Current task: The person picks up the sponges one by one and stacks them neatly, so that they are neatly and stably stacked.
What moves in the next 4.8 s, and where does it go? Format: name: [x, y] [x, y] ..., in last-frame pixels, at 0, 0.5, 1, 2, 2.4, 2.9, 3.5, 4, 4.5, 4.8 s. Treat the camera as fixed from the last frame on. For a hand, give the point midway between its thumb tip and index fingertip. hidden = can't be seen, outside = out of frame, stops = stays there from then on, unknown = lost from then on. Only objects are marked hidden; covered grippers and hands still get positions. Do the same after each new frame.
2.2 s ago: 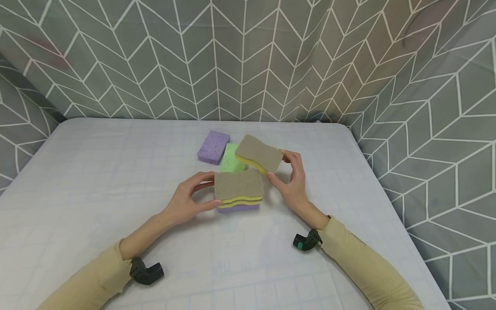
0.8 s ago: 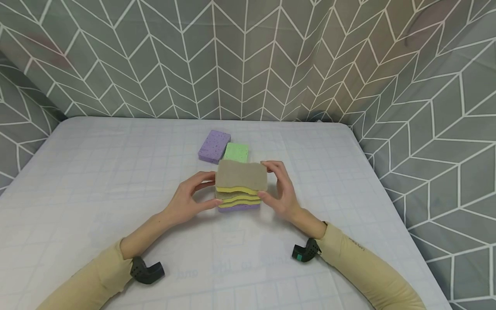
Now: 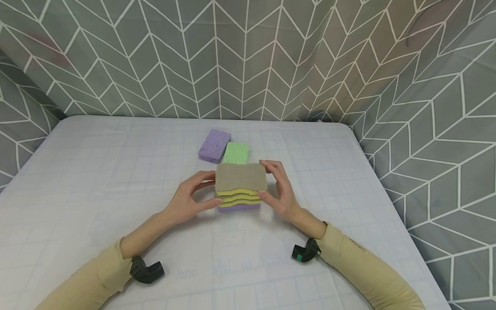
purple sponge: [215, 146] [215, 146] [215, 146] [215, 146] [215, 146] [215, 146] [212, 141] [209, 137] stops
left hand: [218, 190] [218, 189] [217, 185] [217, 182] [207, 167] [218, 168] [214, 163] [209, 160] [212, 163] [212, 163]

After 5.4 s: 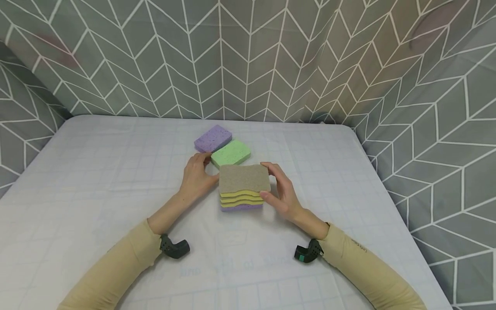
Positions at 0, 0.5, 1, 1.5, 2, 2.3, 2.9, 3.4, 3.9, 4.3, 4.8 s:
green sponge: [231, 154] [230, 154] [231, 152] [230, 151] [230, 150] [229, 150] [226, 148] [232, 156] [237, 162] [241, 167] [244, 171]
left hand: [215, 163] [214, 161] [213, 158] [211, 157] [209, 155] [207, 155] [204, 153] [207, 158] [211, 163] [216, 167] [218, 172]

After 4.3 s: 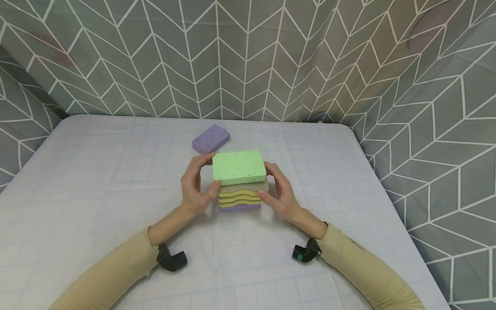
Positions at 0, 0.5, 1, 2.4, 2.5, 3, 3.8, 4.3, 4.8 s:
left hand: [213, 167] [216, 172] [217, 172] [217, 172] [217, 172] [217, 171] [208, 164] [199, 148] [195, 149]

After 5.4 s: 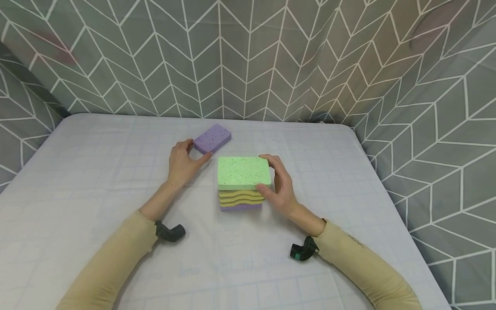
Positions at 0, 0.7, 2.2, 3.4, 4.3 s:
purple sponge: [212, 139] [212, 140] [213, 141] [224, 141] [231, 141]

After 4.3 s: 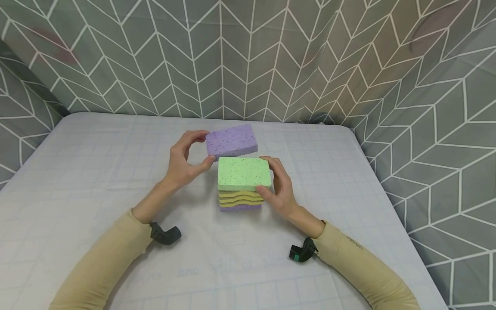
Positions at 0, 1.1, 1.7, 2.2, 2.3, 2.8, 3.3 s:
purple sponge: [232, 141] [237, 147] [244, 160] [245, 164] stops
left hand: [208, 144] [210, 146] [217, 157] [218, 161] stops

